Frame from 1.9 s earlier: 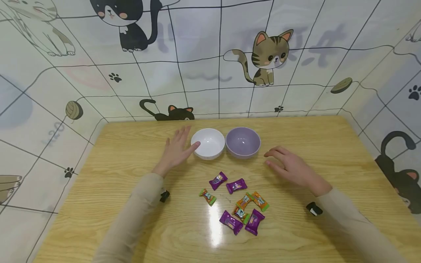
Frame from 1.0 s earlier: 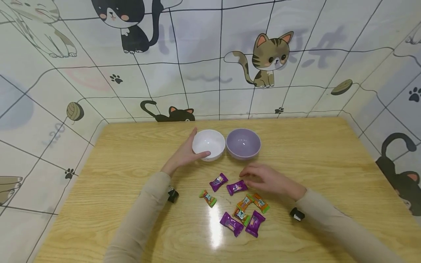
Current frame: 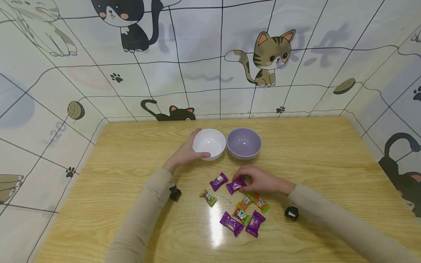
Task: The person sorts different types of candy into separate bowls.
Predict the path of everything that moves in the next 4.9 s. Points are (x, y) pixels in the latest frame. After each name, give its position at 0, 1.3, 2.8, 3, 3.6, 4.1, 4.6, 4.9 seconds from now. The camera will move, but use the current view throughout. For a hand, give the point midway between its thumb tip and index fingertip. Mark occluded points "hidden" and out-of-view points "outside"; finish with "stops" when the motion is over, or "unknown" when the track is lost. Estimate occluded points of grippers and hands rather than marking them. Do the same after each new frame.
purple wrapped candy: (236, 186) (250, 174) (230, 146) (225, 144) (219, 141) (213, 140) (211, 147) (211, 147)
right hand: (239, 186) (254, 176) (233, 148) (229, 146) (223, 142) (216, 139) (222, 140) (227, 146)

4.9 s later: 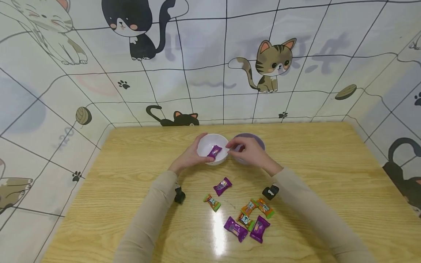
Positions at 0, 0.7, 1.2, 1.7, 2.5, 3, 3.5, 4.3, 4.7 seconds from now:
purple wrapped candy: (222, 186) (222, 186) (222, 186) (222, 186) (221, 186) (223, 186) (225, 183) (230, 179) (231, 170)
right hand: (231, 150) (231, 166) (232, 174) (231, 177) (224, 185) (226, 186) (229, 184) (233, 179) (236, 170)

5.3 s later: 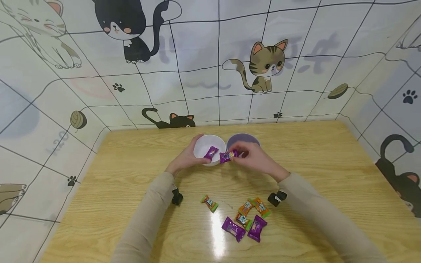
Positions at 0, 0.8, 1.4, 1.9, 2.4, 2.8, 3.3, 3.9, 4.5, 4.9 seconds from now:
purple wrapped candy: (228, 156) (220, 149) (215, 147) (212, 147) (212, 151) stops
right hand: (232, 157) (224, 149) (218, 147) (215, 146) (220, 149) (229, 156) (241, 177) (247, 198) (250, 205) (249, 206)

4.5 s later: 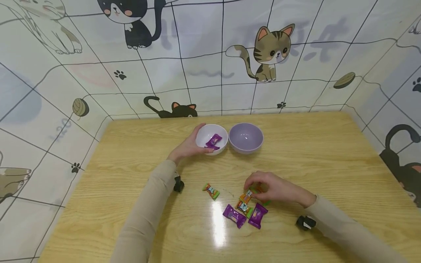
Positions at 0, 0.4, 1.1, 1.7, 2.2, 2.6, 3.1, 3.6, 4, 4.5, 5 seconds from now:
orange and green wrapped candy: (247, 196) (247, 195) (247, 192) (250, 179) (254, 167) (253, 156) (252, 140) (247, 140) (243, 142) stops
right hand: (252, 194) (251, 196) (250, 193) (253, 180) (257, 169) (257, 157) (256, 141) (254, 136) (259, 139) (266, 151) (266, 163)

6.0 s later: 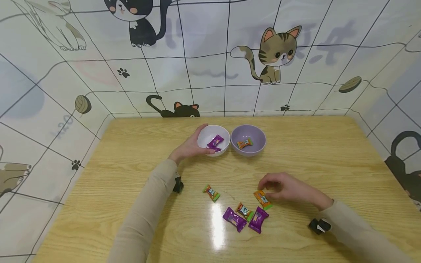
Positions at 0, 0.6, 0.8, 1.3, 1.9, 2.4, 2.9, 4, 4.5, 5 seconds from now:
orange and green wrapped candy: (263, 199) (262, 200) (263, 201) (265, 197) (267, 189) (267, 181) (266, 168) (259, 145) (253, 140) (246, 140)
right hand: (265, 193) (262, 200) (263, 201) (265, 197) (267, 192) (266, 183) (267, 169) (263, 145) (258, 139) (258, 138)

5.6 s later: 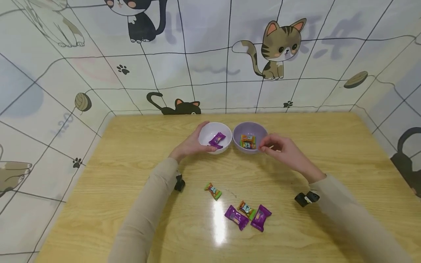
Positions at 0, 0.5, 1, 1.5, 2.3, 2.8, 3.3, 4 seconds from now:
orange and green wrapped candy: (247, 210) (247, 210) (247, 210) (247, 210) (246, 208) (247, 204) (248, 197) (252, 174)
right hand: (263, 148) (257, 168) (253, 190) (249, 201) (247, 210) (247, 207) (249, 200) (254, 176)

